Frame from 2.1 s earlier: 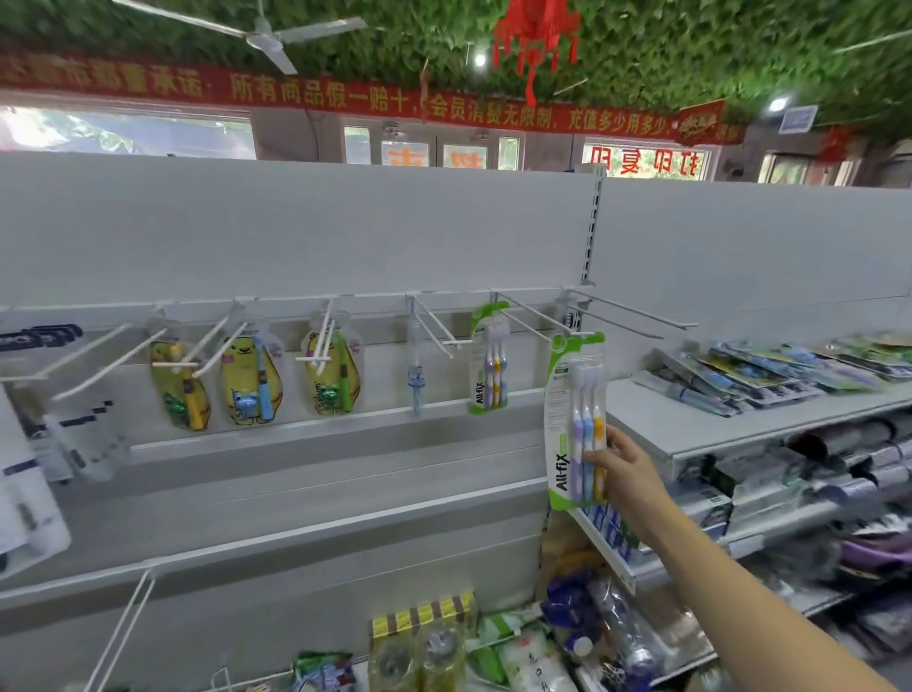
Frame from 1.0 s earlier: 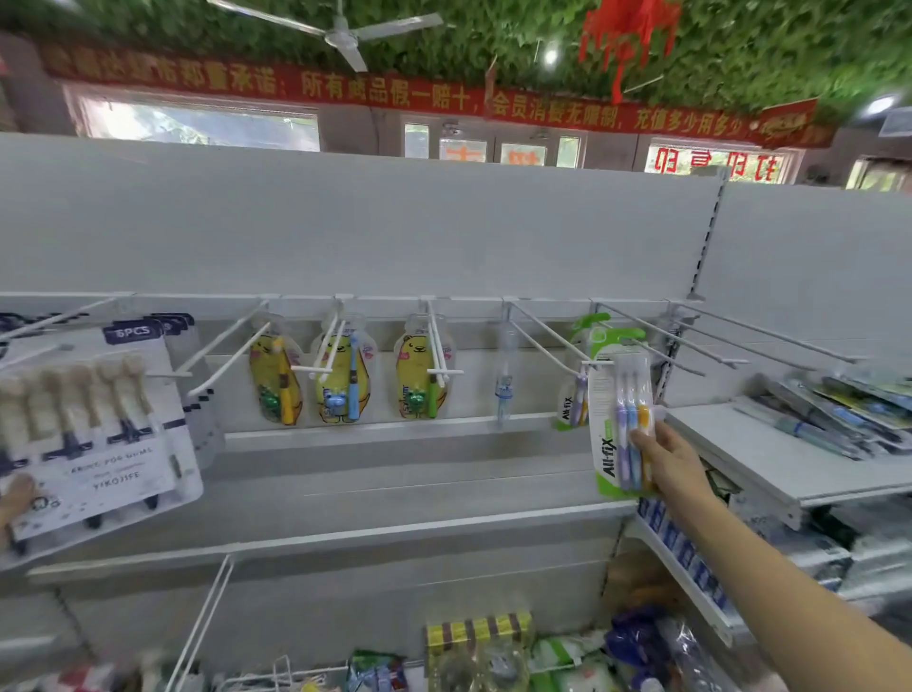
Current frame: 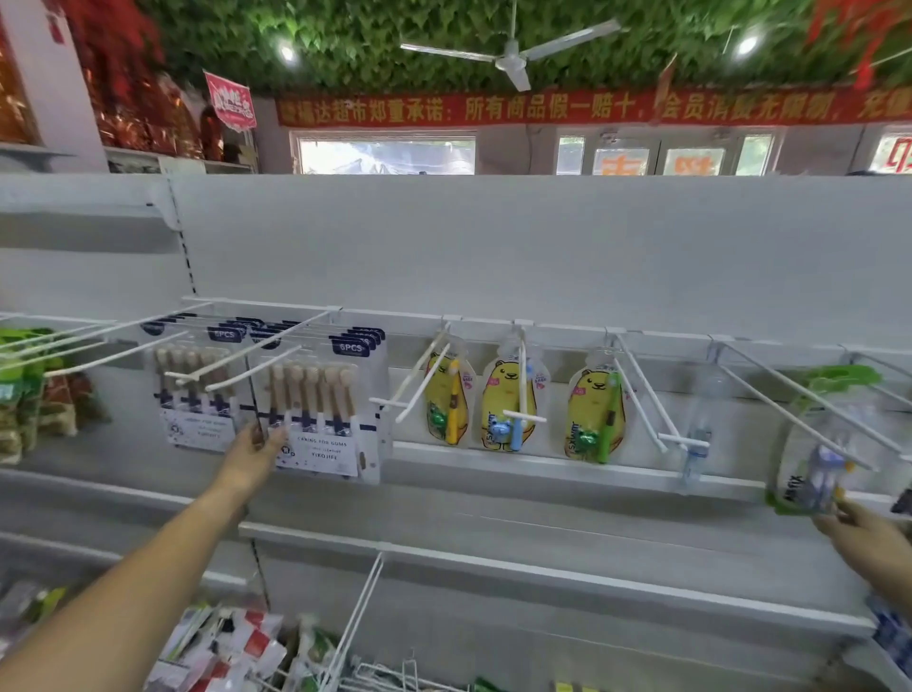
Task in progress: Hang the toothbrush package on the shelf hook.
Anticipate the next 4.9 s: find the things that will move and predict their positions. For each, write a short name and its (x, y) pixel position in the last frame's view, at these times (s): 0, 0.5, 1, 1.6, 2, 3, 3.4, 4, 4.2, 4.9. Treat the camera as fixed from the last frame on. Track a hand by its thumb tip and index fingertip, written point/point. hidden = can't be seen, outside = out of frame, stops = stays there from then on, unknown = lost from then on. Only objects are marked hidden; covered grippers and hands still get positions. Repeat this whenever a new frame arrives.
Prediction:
left hand: (289, 425)/(282, 424) (410, 457)/(391, 440) (650, 535)/(602, 480) outside outside outside outside outside outside outside
right hand: (832, 548)/(839, 546) (752, 524)/(773, 492) outside outside unknown

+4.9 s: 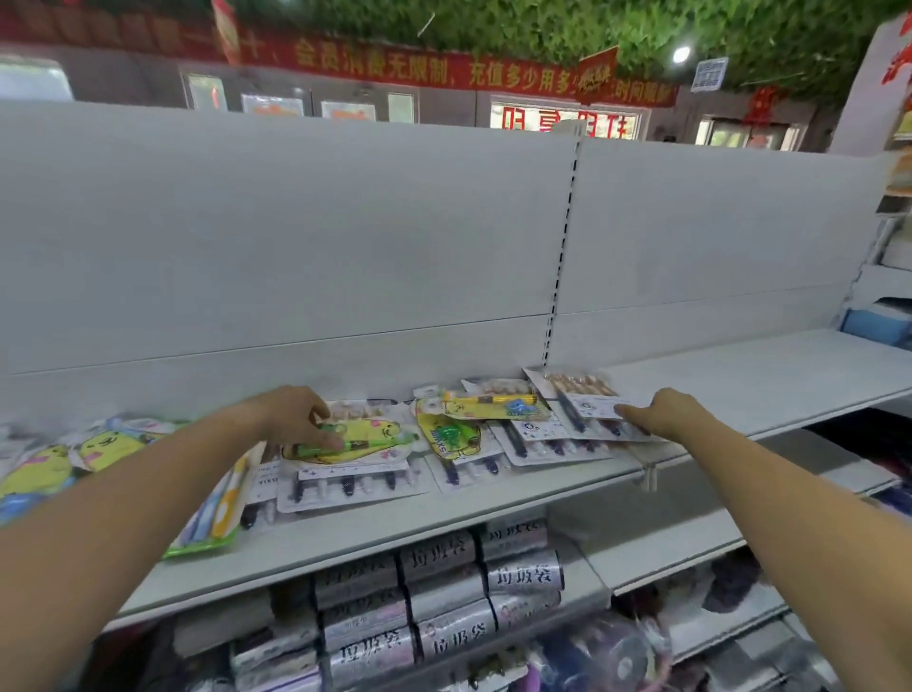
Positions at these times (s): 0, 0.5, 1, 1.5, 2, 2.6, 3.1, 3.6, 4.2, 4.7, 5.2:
yellow bear pack with green toothbrush: (353, 438) (332, 435) (328, 432) (321, 413) (272, 388) (152, 402) outside hidden hidden hidden hidden
white six-piece toothbrush pack: (591, 402) (598, 401) (605, 409) (610, 418) (665, 369) (474, 315) (284, 404) outside outside hidden hidden
left hand: (346, 443)/(324, 413) (331, 438)/(304, 420) (327, 438)/(295, 417) (317, 422)/(297, 408) (263, 409)/(249, 387) (150, 437)/(136, 408) outside outside unknown
right hand: (618, 406)/(656, 428) (601, 417)/(642, 414) (608, 415)/(654, 420) (631, 433)/(653, 457) (696, 388)/(693, 375) (511, 390)/(511, 339) (334, 472)/(336, 419) outside/(14, 612) outside unknown

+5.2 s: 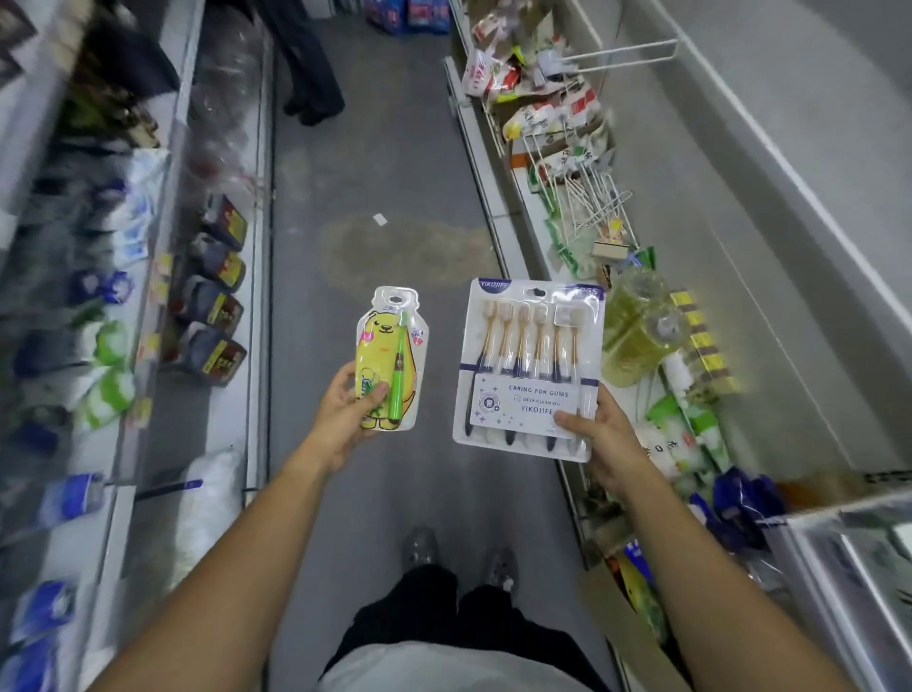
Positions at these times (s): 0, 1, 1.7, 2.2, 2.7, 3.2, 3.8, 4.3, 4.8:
yellow bear pack with green toothbrush: (389, 360) (356, 120) (420, 30) outside outside outside outside outside outside
white six-piece toothbrush pack: (529, 368) (451, 128) (485, 57) (495, 30) outside outside outside outside outside
left hand: (390, 390)/(379, 368) (354, 135)/(349, 127) (408, 45)/(413, 35) (441, 4)/outside outside outside outside outside outside
right hand: (551, 422)/(560, 383) (461, 157)/(475, 143) (478, 83)/(502, 78) (469, 61)/(498, 60) (480, 3)/(525, 18) outside outside outside outside

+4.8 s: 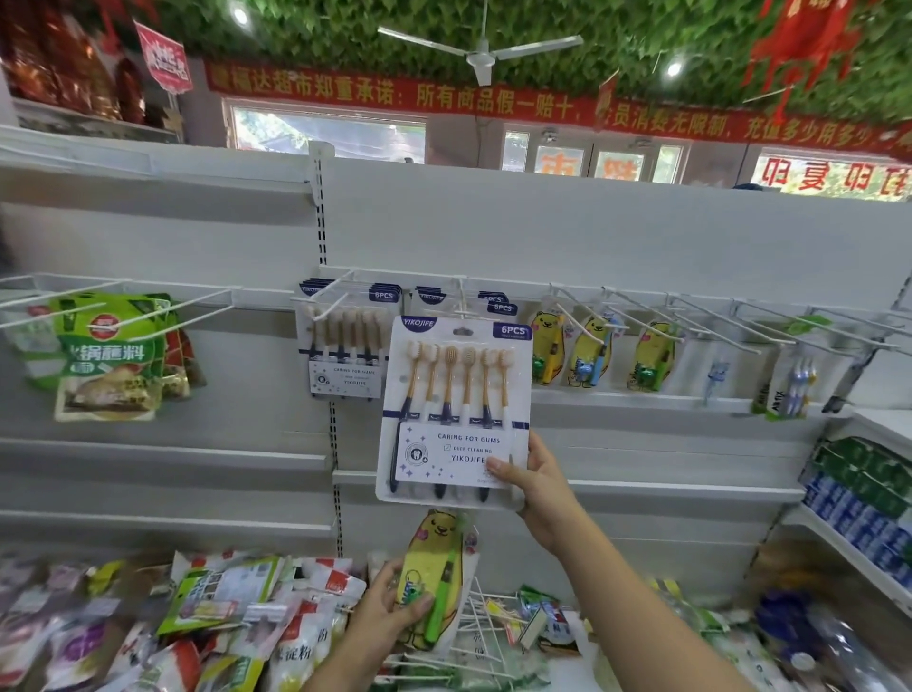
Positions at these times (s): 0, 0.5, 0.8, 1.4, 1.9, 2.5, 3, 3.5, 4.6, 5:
yellow bear pack with green toothbrush: (435, 574) (304, 483) (303, 443) (330, 414) (349, 415) (490, 428) (594, 426) (675, 428) (750, 405) (727, 399)
white six-piece toothbrush pack: (455, 412) (454, 399) (461, 395) (458, 370) (467, 362) (459, 357) stops
left hand: (442, 608)/(418, 570) (304, 519)/(290, 491) (301, 477)/(289, 450) (333, 441)/(317, 418) (351, 442)/(337, 419) (493, 454)/(476, 430) (418, 355)/(405, 334) (435, 320)/(410, 290) (440, 333)/(420, 297) (445, 334)/(422, 298)
right hand: (483, 469)/(491, 429) (475, 451)/(483, 413) (484, 434)/(488, 407) (477, 397)/(483, 394) (497, 407)/(516, 416) (488, 458)/(495, 434) (588, 451)/(605, 422) (673, 448)/(679, 424) (763, 431)/(742, 400) (732, 418)/(730, 398)

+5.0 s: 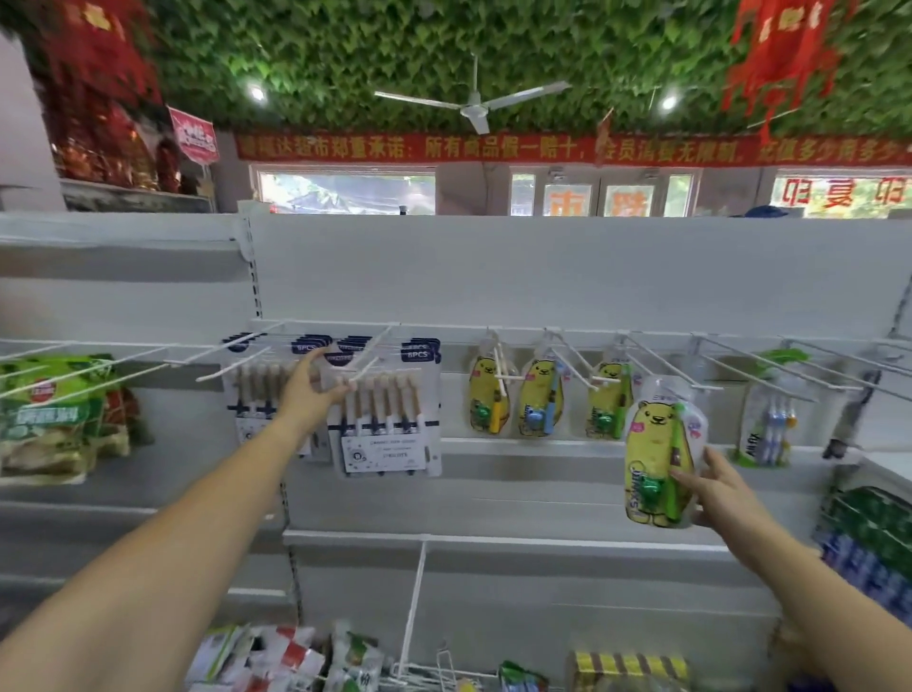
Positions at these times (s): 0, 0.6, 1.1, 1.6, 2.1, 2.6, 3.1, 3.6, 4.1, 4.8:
yellow bear pack with green toothbrush: (664, 452) (640, 431) (620, 407) (615, 397) (614, 406) stops
left hand: (352, 388)/(330, 350) (347, 389)/(325, 356) (350, 388)/(327, 353) (348, 398)/(328, 361) (449, 416)/(432, 416) (689, 476)/(649, 443) outside outside outside outside
right hand: (671, 474)/(671, 450) (648, 437)/(647, 431) (631, 412)/(629, 413) (625, 427)/(646, 432) (639, 455)/(666, 438) (864, 537)/(910, 515) outside outside outside outside

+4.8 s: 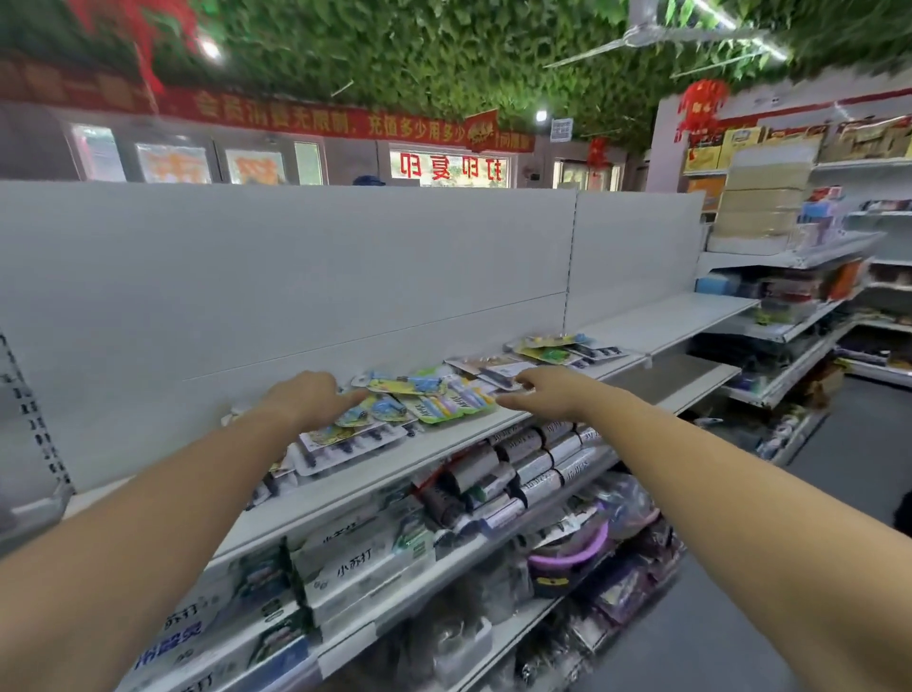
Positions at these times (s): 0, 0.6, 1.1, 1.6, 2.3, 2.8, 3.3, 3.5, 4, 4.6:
yellow bear pack with blue toothbrush: hidden (260, 438) (260, 438) (260, 438) (261, 436) (254, 438) (243, 436) (231, 432) (183, 409) outside
yellow bear pack with blue toothbrush: hidden (332, 404) (332, 404) (332, 404) (339, 407) (339, 406) (320, 414) (320, 408) (307, 362) (201, 468)
left hand: (366, 390)/(328, 400) (315, 364)/(283, 378) (168, 425)/(130, 455) (212, 450)/(184, 474) (273, 422)/(223, 442) (268, 439)/(226, 456) (254, 437)/(220, 431) (237, 436)/(204, 425) (192, 431)/(150, 415) (43, 638)/outside
right hand: (496, 396)/(517, 376) (446, 353)/(456, 341) (364, 364)/(379, 370) (321, 402)/(349, 392) (329, 409)/(357, 392) (328, 409)/(357, 399) (312, 418)/(340, 400) (312, 416)/(344, 396) (316, 379)/(314, 360) (222, 492)/(220, 460)

